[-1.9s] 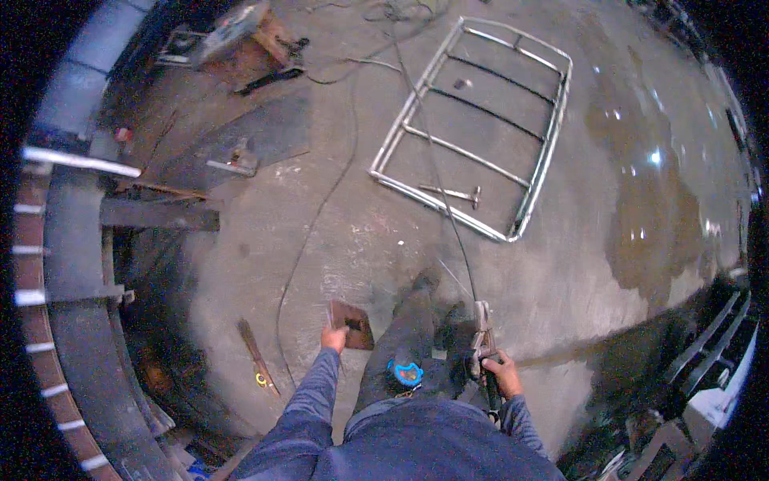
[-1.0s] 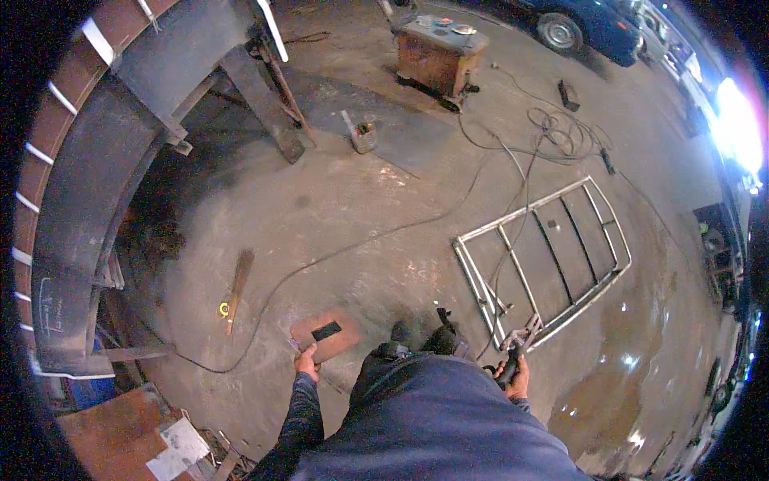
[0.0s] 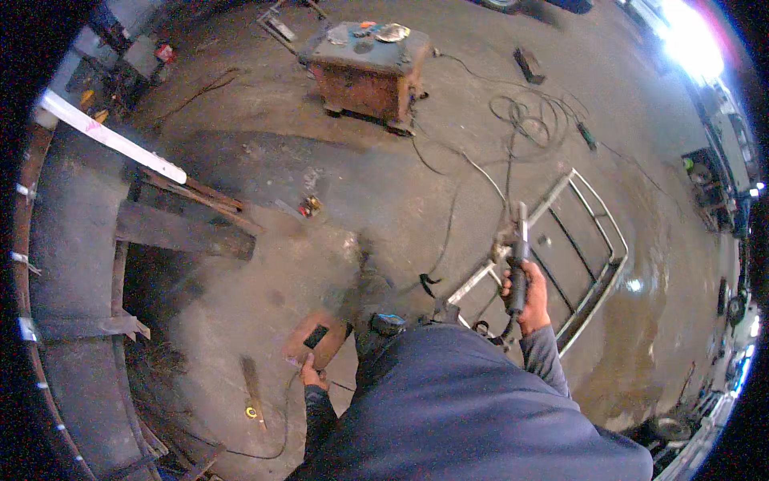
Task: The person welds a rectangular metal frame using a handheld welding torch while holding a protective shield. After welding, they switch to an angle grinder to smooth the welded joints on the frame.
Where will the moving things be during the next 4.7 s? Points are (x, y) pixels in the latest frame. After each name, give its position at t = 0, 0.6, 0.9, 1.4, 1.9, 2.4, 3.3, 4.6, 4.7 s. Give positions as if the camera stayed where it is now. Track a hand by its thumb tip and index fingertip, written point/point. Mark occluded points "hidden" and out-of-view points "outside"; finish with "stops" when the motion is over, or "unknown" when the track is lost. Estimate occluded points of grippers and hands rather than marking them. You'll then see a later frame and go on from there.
brown handheld welding shield: (316, 338) (272, 126) (296, 61) (350, 34) (353, 45) (354, 36) stops
welding torch (electrode holder): (518, 259) (460, 77) (419, 27) (380, 4) (368, 31) (368, 34) stops
left hand: (310, 354)/(312, 354) (264, 172)/(258, 172) (277, 108)/(271, 109) (325, 60)/(325, 63) (338, 68)/(337, 67) (335, 56)/(335, 55) (330, 62)/(327, 59) (390, 88)/(395, 90) (392, 89)/(397, 91)
right hand: (526, 262)/(512, 263) (475, 106)/(468, 104) (426, 54)/(433, 53) (377, 31)/(389, 24) (361, 55)/(375, 51) (360, 66)/(371, 58) (333, 158)/(344, 163) (306, 207)/(308, 207) (305, 207)/(307, 208)

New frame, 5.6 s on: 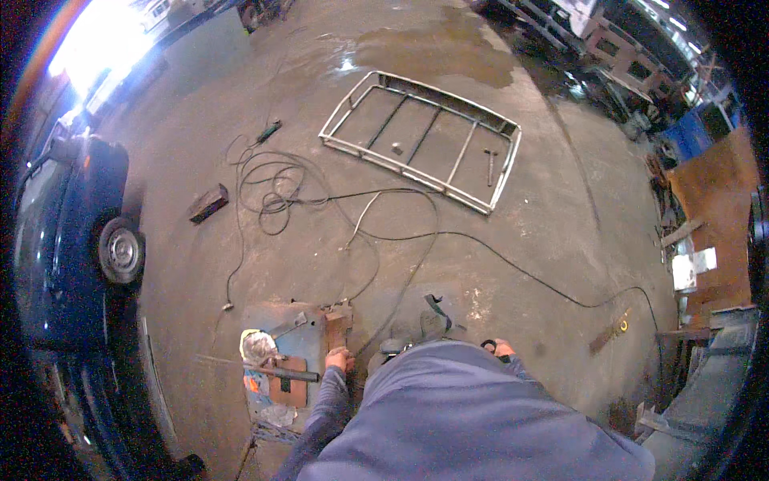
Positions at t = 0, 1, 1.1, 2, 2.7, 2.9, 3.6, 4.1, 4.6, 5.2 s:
left hand: (346, 351)/(345, 347) (348, 349)/(346, 344) (350, 348)/(347, 344) (368, 295)/(367, 292) (373, 303)/(371, 301) (378, 297)/(377, 295) (337, 252)/(337, 253) (326, 244)/(327, 246) (322, 195)/(320, 198) (334, 208)/(335, 210)
right hand: (482, 349)/(483, 348) (484, 357)/(485, 352) (484, 354)/(485, 350) (504, 316)/(500, 314) (509, 302)/(507, 304) (508, 298)/(506, 297) (474, 236)/(472, 235) (467, 221)/(464, 222) (450, 145)/(448, 148) (437, 160)/(438, 163)

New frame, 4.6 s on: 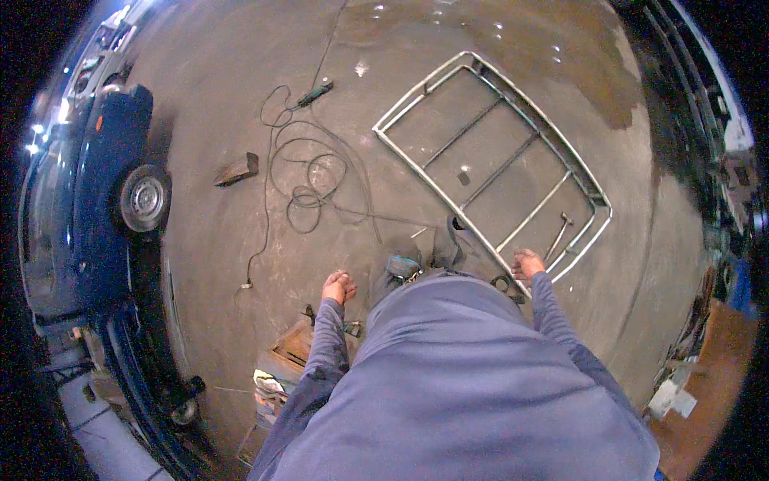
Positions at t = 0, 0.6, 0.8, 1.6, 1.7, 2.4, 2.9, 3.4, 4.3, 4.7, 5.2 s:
left hand: (344, 277)/(342, 273) (358, 275)/(360, 273) (338, 227)/(339, 227) (296, 191)/(300, 195) (299, 190)/(304, 194) (290, 54)/(293, 60) (301, 19)/(304, 24) outside (397, 14)/(408, 13) (412, 5)/(422, 7) (415, 7)/(424, 8)
right hand: (516, 257)/(513, 254) (495, 252)/(496, 250) (488, 226)/(489, 225) (428, 127)/(431, 131) (422, 116)/(422, 121) (411, 38)/(412, 43) (371, 84)/(378, 87) (369, 35)/(364, 41) (390, 32)/(394, 41) (449, 51)/(454, 65) (442, 48)/(445, 54)

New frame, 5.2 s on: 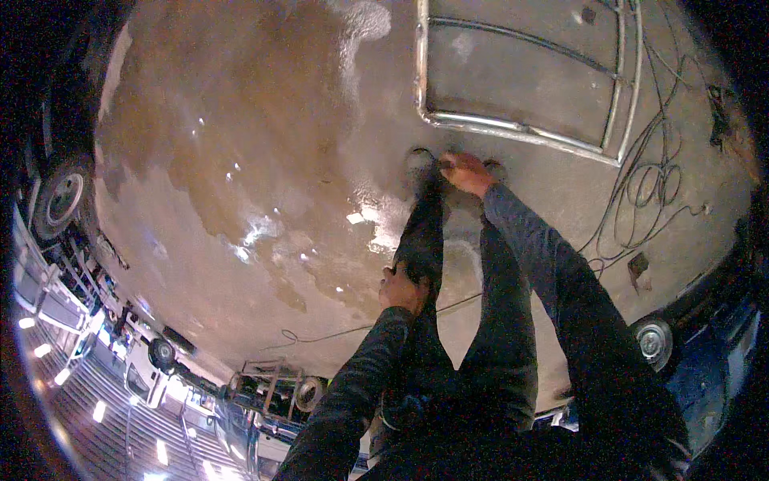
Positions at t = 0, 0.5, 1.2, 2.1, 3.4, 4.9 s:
teal Makita angle grinder: (570, 267) (570, 267) (570, 267) (554, 262) (597, 336) hidden
left hand: (424, 280)/(402, 265) (408, 273)/(388, 257) (427, 306)/(407, 286) (426, 327)/(416, 311) (589, 364)/(587, 337) unknown
right hand: (443, 171)/(443, 155) (510, 294)/(508, 289) (563, 300)/(567, 293) (563, 281)/(569, 271) (587, 360)/(580, 352) unknown

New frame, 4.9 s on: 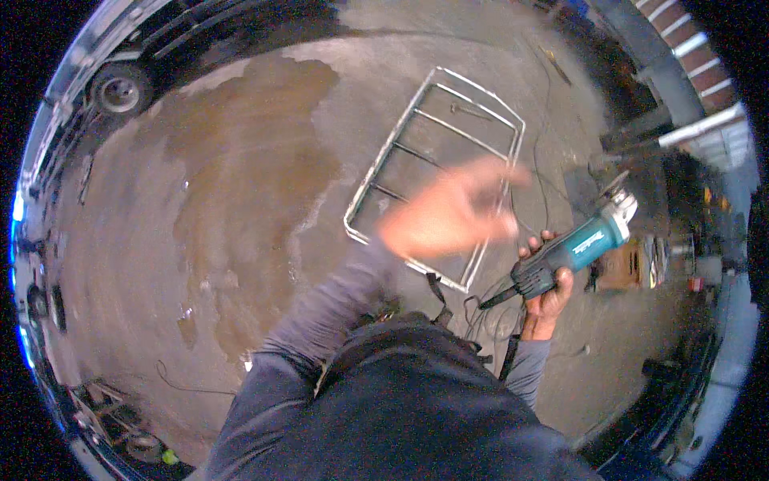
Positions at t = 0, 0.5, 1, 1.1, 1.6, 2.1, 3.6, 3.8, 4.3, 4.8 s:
teal Makita angle grinder: (580, 247) (587, 260) (580, 258) (575, 257) (570, 268) (569, 258) (569, 257) (567, 256) (570, 254) (580, 238)
right hand: (564, 272)/(556, 232) (566, 282)/(561, 243) (565, 283)/(554, 245) (564, 283)/(553, 245) (564, 290)/(554, 252) (562, 285)/(551, 250) (567, 283)/(548, 251) (567, 283)/(548, 252) (567, 283)/(549, 248) (574, 279)/(550, 238)

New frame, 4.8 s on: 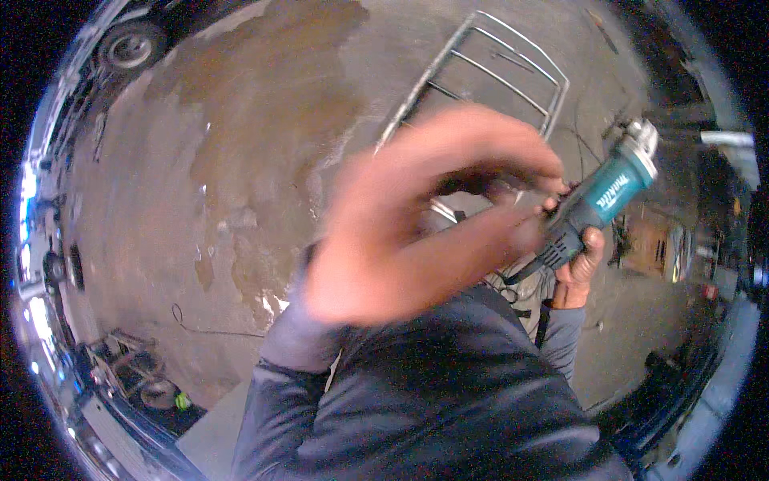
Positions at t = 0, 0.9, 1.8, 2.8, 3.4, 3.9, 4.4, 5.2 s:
teal Makita angle grinder: (604, 196) (537, 129) (392, 206) (385, 202) (394, 202) (393, 205) (385, 202) (387, 200)
left hand: (391, 388)/(460, 206) (545, 210)/(504, 158) (401, 210)/(408, 207) (393, 208)/(403, 203) (401, 210)/(409, 205) (401, 210)/(410, 205) (393, 207)/(405, 203) (395, 207)/(406, 201)
right hand: (593, 232)/(572, 184) (527, 164)/(506, 146) (398, 218)/(403, 215) (393, 210)/(394, 208) (403, 212)/(405, 204) (401, 212)/(404, 206) (392, 210)/(395, 205) (394, 209)/(397, 203)

